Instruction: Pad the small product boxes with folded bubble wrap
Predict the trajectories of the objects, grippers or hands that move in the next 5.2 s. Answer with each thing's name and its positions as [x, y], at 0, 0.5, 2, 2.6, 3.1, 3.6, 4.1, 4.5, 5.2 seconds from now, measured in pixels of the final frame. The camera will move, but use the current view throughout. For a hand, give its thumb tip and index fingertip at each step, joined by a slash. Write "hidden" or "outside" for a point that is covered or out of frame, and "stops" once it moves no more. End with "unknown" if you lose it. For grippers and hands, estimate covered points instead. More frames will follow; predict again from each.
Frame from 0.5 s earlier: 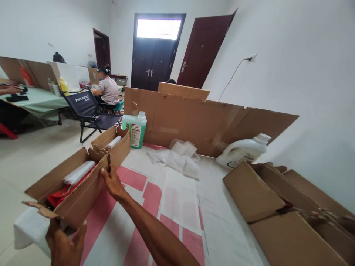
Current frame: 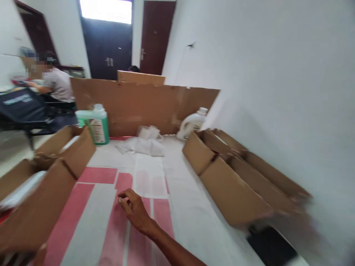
cardboard box with tissue packs: [240, 194] [239, 192] [157, 193] [159, 207] [161, 198] [162, 194] [166, 193] [162, 195] [153, 177]
long bubble wrap sheet: [149, 148] [149, 148] [149, 148] [149, 148] [149, 148] [149, 148] [149, 146] [167, 148] [210, 230]
right hand: [119, 199]/[116, 199] [255, 204]/[273, 195] [202, 209]/[188, 189] [196, 212]/[187, 203] unknown

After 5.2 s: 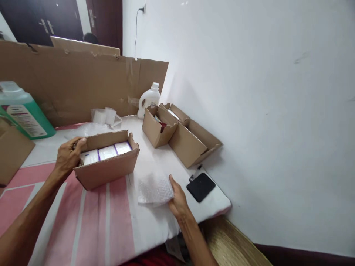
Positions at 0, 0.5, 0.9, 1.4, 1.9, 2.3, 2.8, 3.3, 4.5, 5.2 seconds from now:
long bubble wrap sheet: [155, 189] [122, 215] [125, 211] [122, 218] [114, 220] [115, 224] [111, 233] [98, 251] [124, 208] [119, 212]
left hand: [84, 139]/[85, 139] [92, 232]/[99, 214] [100, 224]/[101, 215] [91, 239]/[81, 217] [100, 242]/[94, 215] [85, 244]/[93, 230] [88, 239]/[89, 235] [79, 238]/[79, 234] [110, 232]/[111, 207] [105, 227]/[98, 199]
right hand: [168, 175]/[162, 178] [142, 197]/[132, 201] [154, 200]/[159, 205] [85, 263]/[97, 220] [124, 236]/[129, 202] [136, 225]/[136, 217] [144, 222]/[143, 224] unknown

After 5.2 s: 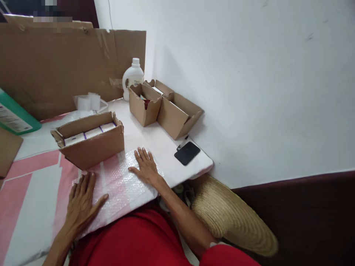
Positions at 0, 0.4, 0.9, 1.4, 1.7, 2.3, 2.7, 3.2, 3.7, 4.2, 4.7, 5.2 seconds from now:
long bubble wrap sheet: [116, 185] [116, 189] [107, 193] [112, 205] [109, 195] [109, 186] [108, 186] [108, 184] [115, 185] [115, 192] [120, 189] [129, 178]
left hand: [103, 196]/[93, 176] [94, 200]/[87, 176] [70, 212]/[51, 190] [60, 248]/[76, 220] [64, 222]/[66, 218] [68, 209]/[64, 212] [70, 210]/[54, 199] [99, 200]/[89, 184] [97, 214]/[88, 192] [72, 239]/[86, 216] [97, 203]/[95, 175] [117, 188]/[113, 177]
right hand: [128, 169]/[134, 152] [138, 169]/[143, 152] [145, 176]/[152, 155] [160, 194]/[149, 185] [155, 180]/[154, 183] [150, 165]/[154, 173] [149, 167]/[148, 167] [116, 198]/[121, 173] [139, 176]/[141, 160] [101, 236]/[100, 217] [125, 203]/[127, 211] [138, 179]/[137, 180]

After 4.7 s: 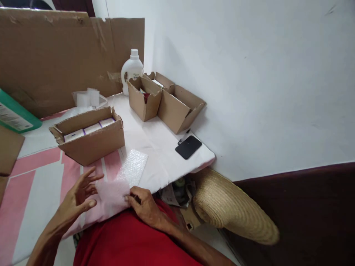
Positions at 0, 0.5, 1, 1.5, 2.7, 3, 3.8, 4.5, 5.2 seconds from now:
long bubble wrap sheet: [122, 183] [130, 173] [133, 171] [134, 167] [139, 168] [139, 168] [136, 171] [109, 117] [89, 132]
left hand: [99, 198]/[97, 171] [119, 183]/[115, 172] [125, 195]/[130, 183] [129, 200]/[138, 192] [138, 160]/[140, 158] [139, 160]/[140, 158] [141, 174]/[138, 156] [89, 146]/[77, 126] [78, 153]/[74, 139]
right hand: [127, 197]/[129, 204] [140, 174]/[139, 174] [142, 173]/[143, 165] [125, 188]/[124, 174] [145, 170]/[143, 163] [148, 168]/[143, 157] [142, 175]/[136, 161] [120, 121]/[114, 119] [78, 134]/[87, 136]

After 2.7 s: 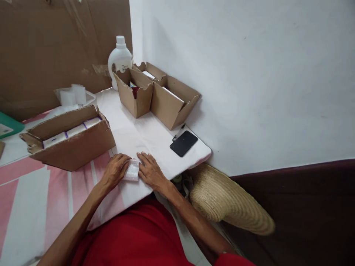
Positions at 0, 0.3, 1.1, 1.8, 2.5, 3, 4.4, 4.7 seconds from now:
cardboard box with tissue packs: [72, 138] [72, 138] [72, 138] [72, 138] [72, 138] [72, 138] [27, 172] outside
long bubble wrap sheet: [131, 170] [132, 169] [129, 173] [87, 120] [71, 136] [72, 132] [5, 166] outside
left hand: [129, 163]/[132, 160] [130, 162]/[132, 160] [134, 176]/[129, 158] [65, 155]/[43, 135] [55, 164]/[46, 149] [31, 169]/[38, 156] [15, 209]/outside [2, 185]/outside
right hand: [138, 172]/[135, 164] [139, 171]/[134, 159] [134, 178]/[128, 163] [96, 125]/[89, 123] [55, 141]/[67, 142] [115, 107]/[107, 114] [53, 137]/[53, 133] [17, 122]/[19, 130]

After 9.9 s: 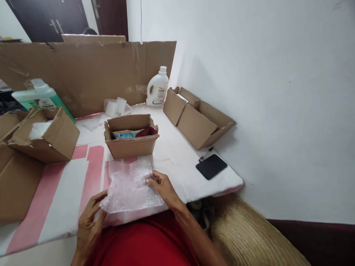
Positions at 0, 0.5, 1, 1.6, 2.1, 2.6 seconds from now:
squarish bubble wrap sheet: [130, 186] [131, 184] [132, 191] [131, 192] [131, 192] [136, 194]
left hand: [106, 206]/[109, 198] [137, 190]/[138, 174] [140, 191]/[131, 172] [126, 197]/[119, 176] [113, 218]/[121, 201] [125, 218]/[125, 196]
right hand: [146, 179]/[147, 183] [124, 187]/[124, 168] [126, 179]/[128, 164] [130, 183]/[132, 164] [133, 216]/[133, 211] [153, 209]/[146, 207]

